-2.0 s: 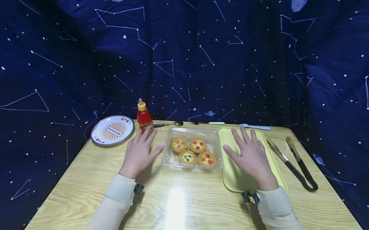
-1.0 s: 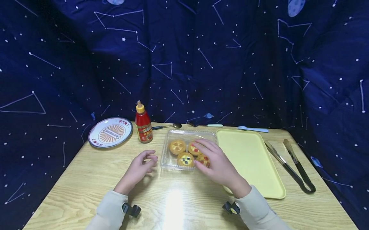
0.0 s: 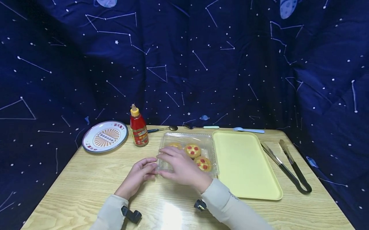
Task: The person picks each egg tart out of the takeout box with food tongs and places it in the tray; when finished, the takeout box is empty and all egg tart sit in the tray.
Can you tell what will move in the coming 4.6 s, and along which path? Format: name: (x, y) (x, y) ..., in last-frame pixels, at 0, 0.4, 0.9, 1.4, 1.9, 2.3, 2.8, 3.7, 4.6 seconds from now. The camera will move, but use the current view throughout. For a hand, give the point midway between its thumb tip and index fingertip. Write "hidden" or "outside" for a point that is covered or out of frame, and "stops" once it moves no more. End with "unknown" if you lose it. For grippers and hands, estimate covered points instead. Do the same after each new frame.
right hand: (162, 164) (160, 167) (161, 166) (161, 166) (160, 165) (160, 163) (165, 160) (178, 158) (182, 158)

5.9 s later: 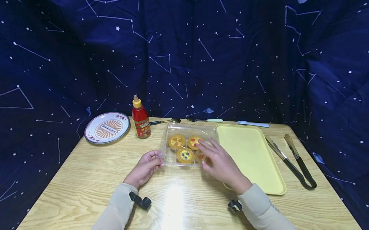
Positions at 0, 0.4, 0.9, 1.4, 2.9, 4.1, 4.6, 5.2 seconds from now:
clear plastic hinged takeout box: (191, 146) (191, 145) (191, 144) (190, 143) (192, 137) (192, 133) stops
right hand: (204, 153) (207, 153) (209, 152) (211, 150) (223, 117) (221, 116) (221, 121) (221, 122)

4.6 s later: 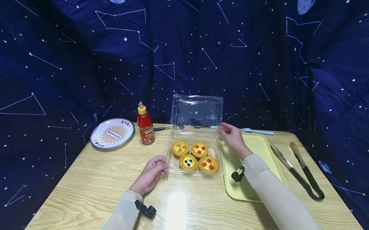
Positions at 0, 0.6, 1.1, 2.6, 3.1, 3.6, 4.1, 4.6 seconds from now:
right hand: (225, 127) (225, 128) (229, 131) (268, 152) (290, 155) (297, 157) (295, 159) (297, 161)

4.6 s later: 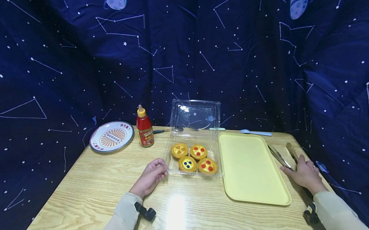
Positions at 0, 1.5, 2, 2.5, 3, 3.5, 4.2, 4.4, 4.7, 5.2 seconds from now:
metal food tongs with black handles: (295, 169) (273, 158) (256, 156) (239, 155) (221, 156) (210, 155) (204, 154) (205, 153) (204, 154) (206, 151)
right hand: (295, 161) (270, 151) (254, 149) (235, 150) (217, 150) (205, 151) (199, 152) (199, 152) (199, 154) (200, 150)

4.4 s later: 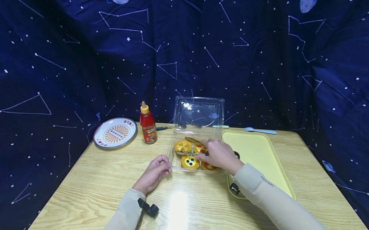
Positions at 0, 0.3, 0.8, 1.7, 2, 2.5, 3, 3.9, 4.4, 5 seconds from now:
metal food tongs with black handles: (208, 151) (207, 152) (209, 149) (235, 150) (250, 149) (271, 151) (267, 152) (263, 153) (265, 148) (250, 150)
egg tart with orange fruit pieces: (183, 147) (183, 148) (183, 143) (204, 139) (217, 138) (238, 137) (238, 139) stops
right hand: (203, 150) (202, 152) (204, 148) (228, 147) (241, 147) (261, 147) (259, 149) (256, 147) (258, 143) (242, 147)

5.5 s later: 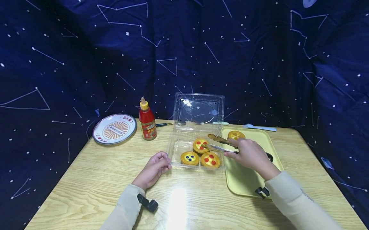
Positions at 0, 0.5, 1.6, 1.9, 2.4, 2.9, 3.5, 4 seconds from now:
metal food tongs with black handles: (238, 148) (232, 149) (227, 148) (227, 148) (227, 149) (227, 149) (227, 147) (231, 145)
egg tart with red berries: (201, 146) (201, 146) (201, 146) (201, 146) (201, 145) (201, 145) (201, 142) (203, 138)
right hand: (229, 147) (224, 148) (221, 148) (221, 148) (221, 148) (220, 148) (219, 147) (222, 144)

